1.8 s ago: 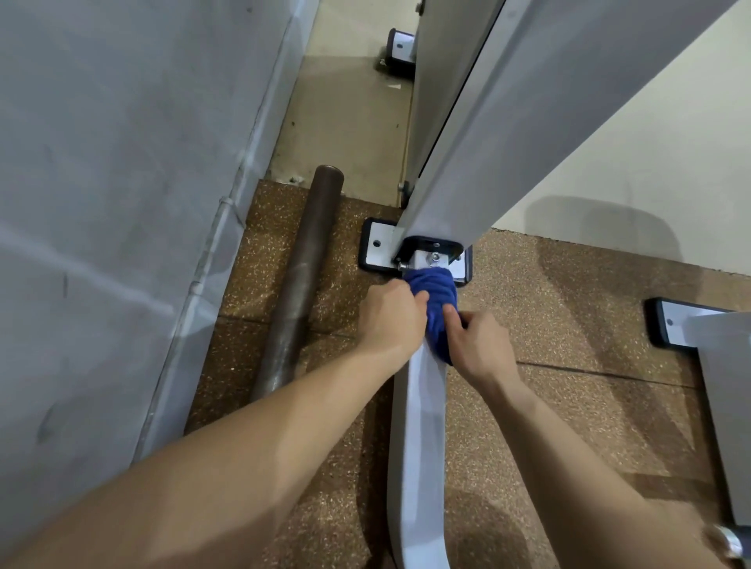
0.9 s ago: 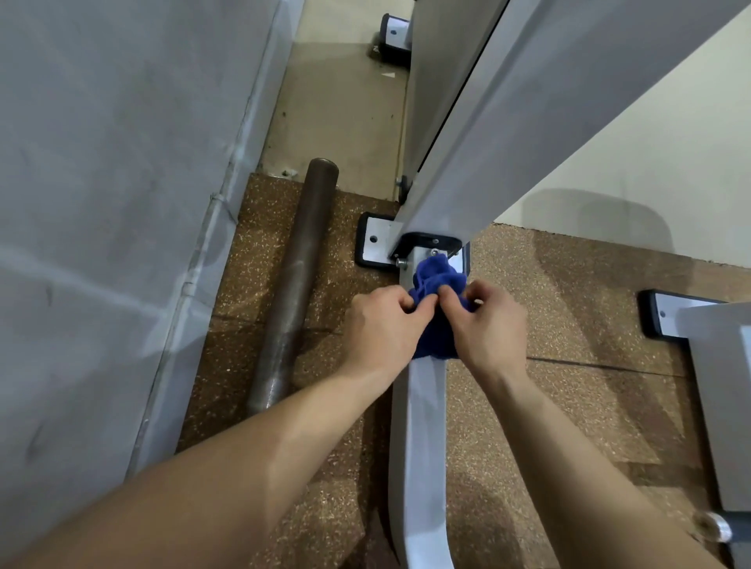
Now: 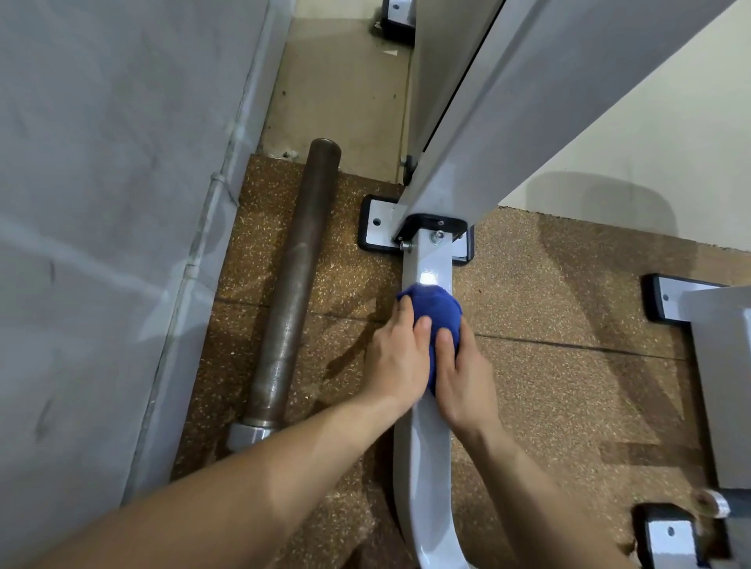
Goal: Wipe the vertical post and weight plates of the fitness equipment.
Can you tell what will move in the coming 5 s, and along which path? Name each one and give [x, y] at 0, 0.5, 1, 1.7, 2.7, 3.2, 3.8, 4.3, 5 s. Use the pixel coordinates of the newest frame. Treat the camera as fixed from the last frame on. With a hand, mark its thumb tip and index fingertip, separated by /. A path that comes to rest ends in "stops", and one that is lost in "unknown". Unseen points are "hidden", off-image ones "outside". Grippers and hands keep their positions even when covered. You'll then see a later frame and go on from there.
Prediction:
blue cleaning cloth: [432, 317] [435, 331] [430, 354] [429, 460] [428, 503] [432, 526] outside outside outside
left hand: [421, 315]/[409, 296] [423, 333]/[407, 310] [414, 372]/[401, 349] [420, 481]/[399, 446] [425, 543]/[393, 505] [422, 547]/[405, 518] outside/[444, 557] outside outside
right hand: [442, 327]/[435, 319] [446, 339]/[435, 345] [443, 360]/[434, 367] [445, 476]/[436, 472] [438, 521]/[444, 512] [444, 553]/[443, 531] outside/[482, 560] outside outside

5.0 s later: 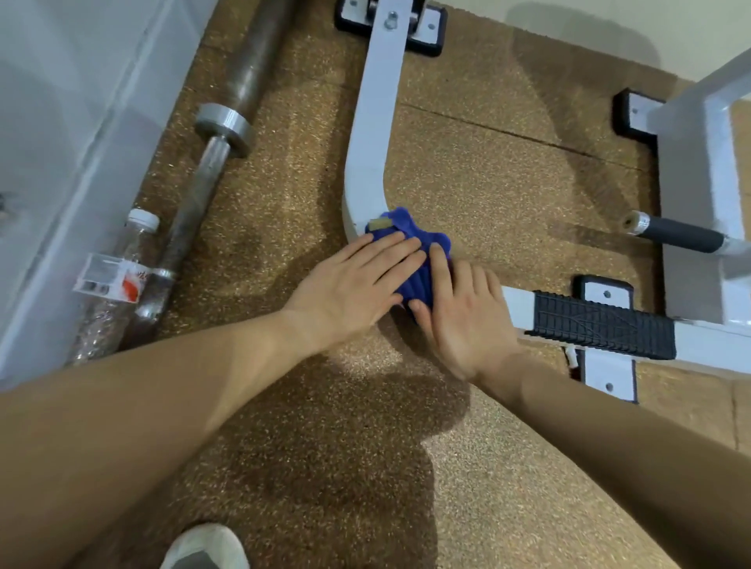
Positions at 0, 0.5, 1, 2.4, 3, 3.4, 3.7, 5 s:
blue cleaning cloth: [414, 252] [372, 239] [355, 211] [417, 293] [398, 273] [453, 304] [487, 362] [495, 347]
left hand: [398, 293]/[413, 247] [378, 275]/[368, 270] [355, 246]/[360, 230] [396, 269]/[435, 250] [380, 266]/[399, 219] [431, 299]/[453, 262] [470, 358]/[470, 355] [487, 346]/[479, 347]
right hand: [416, 295]/[443, 253] [392, 294]/[398, 235] [376, 255]/[369, 201] [425, 307]/[463, 252] [403, 291]/[427, 231] [478, 319]/[476, 274] [489, 369]/[505, 353] [494, 351]/[499, 345]

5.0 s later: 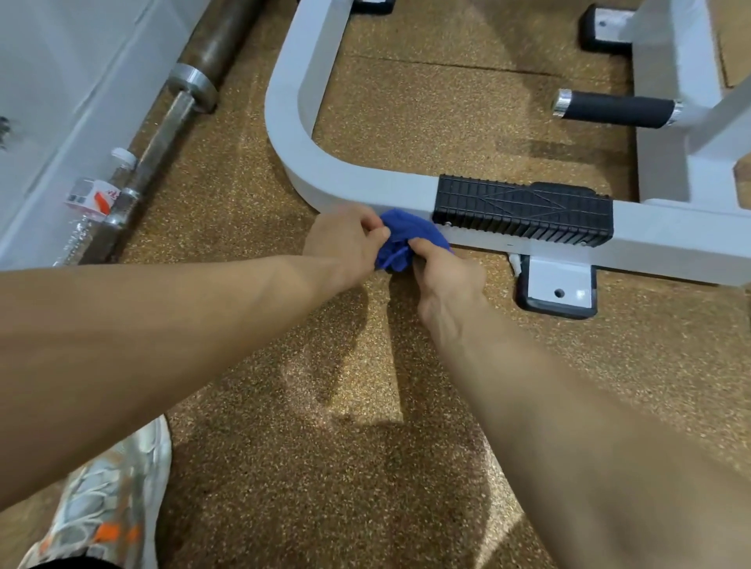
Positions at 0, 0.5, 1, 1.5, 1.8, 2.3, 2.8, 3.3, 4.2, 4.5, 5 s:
blue cleaning cloth: [404, 237] [438, 245] [545, 262] [556, 264] [630, 269] [707, 257] outside [703, 224] [663, 215] outside [671, 220]
left hand: [385, 228]/[383, 233] [416, 276]/[420, 243] [517, 301]/[528, 250] [528, 301]/[544, 251] [601, 291]/[618, 256] [685, 268]/[714, 229] [745, 136]/outside [638, 139]/[664, 129] [624, 239]/[636, 212] [715, 257]/outside [624, 233]/[649, 218]
right hand: [401, 240]/[421, 246] [470, 254]/[474, 251] [560, 262]/[584, 267] [574, 275]/[585, 265] [646, 275]/[660, 274] [742, 272]/outside outside outside [640, 261]/[665, 217] outside [680, 260]/[665, 231]

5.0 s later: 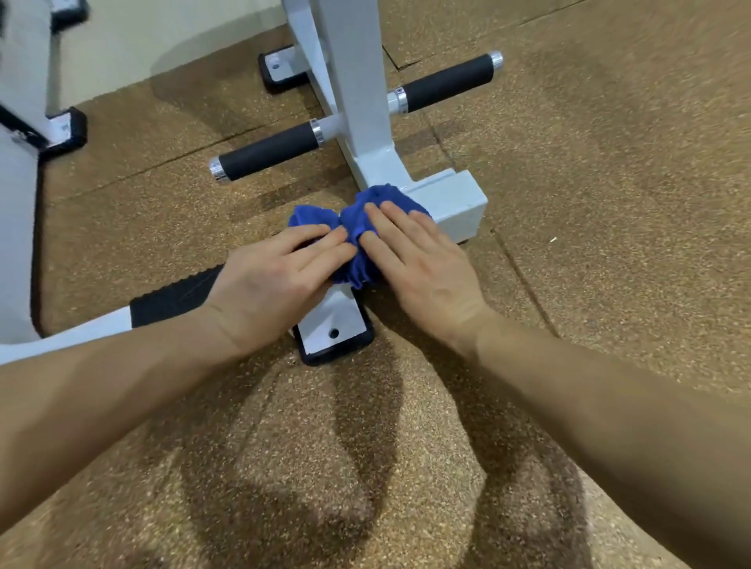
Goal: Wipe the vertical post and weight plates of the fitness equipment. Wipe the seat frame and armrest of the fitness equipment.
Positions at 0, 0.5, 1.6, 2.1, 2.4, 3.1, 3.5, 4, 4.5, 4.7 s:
blue cleaning cloth: [358, 226] [412, 216] [258, 61] hidden hidden hidden hidden hidden hidden hidden
left hand: [325, 262]/[337, 237] [375, 255]/[401, 217] outside unknown
right hand: [391, 254]/[370, 233] [446, 215]/[437, 200] [348, 22]/outside unknown

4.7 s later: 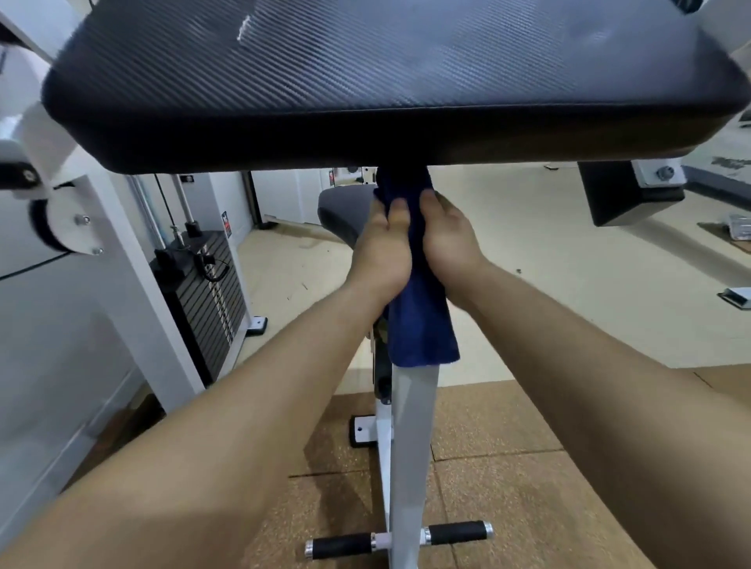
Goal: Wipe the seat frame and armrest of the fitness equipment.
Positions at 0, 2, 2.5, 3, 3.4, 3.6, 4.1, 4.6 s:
blue cleaning cloth: [414, 270] hidden [405, 524] [402, 560] [402, 562] [405, 539] [400, 566] outside

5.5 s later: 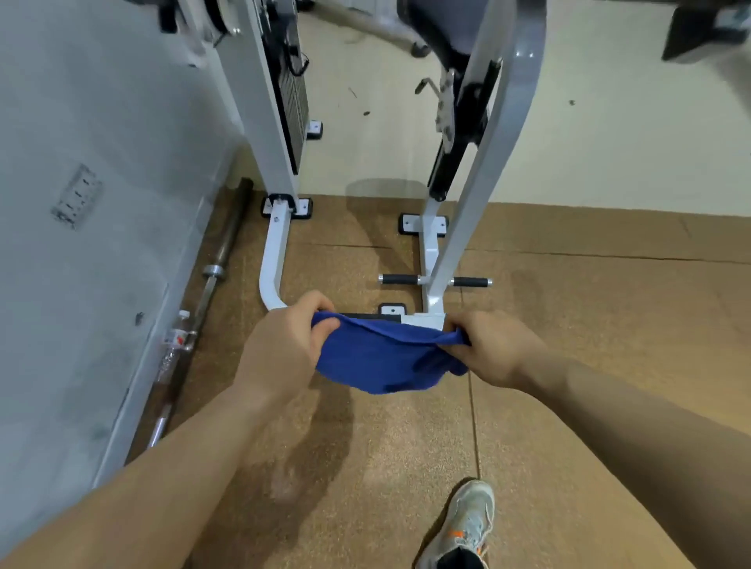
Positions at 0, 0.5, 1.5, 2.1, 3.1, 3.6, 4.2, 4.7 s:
blue cleaning cloth: [386, 353] [351, 147] outside [179, 45] [205, 55] [190, 51] [220, 114] [192, 48]
left hand: [333, 315]/[333, 321] outside outside [119, 30]/[122, 33] [160, 21]/[177, 26] [186, 58]/[166, 34] [181, 74]/[178, 63] [189, 51]/[165, 31]
right hand: [446, 341]/[454, 349] [494, 88]/[569, 97] outside outside [202, 2]/[186, 16] [189, 15]/outside [230, 74]/[227, 70] [206, 53]/[200, 23]

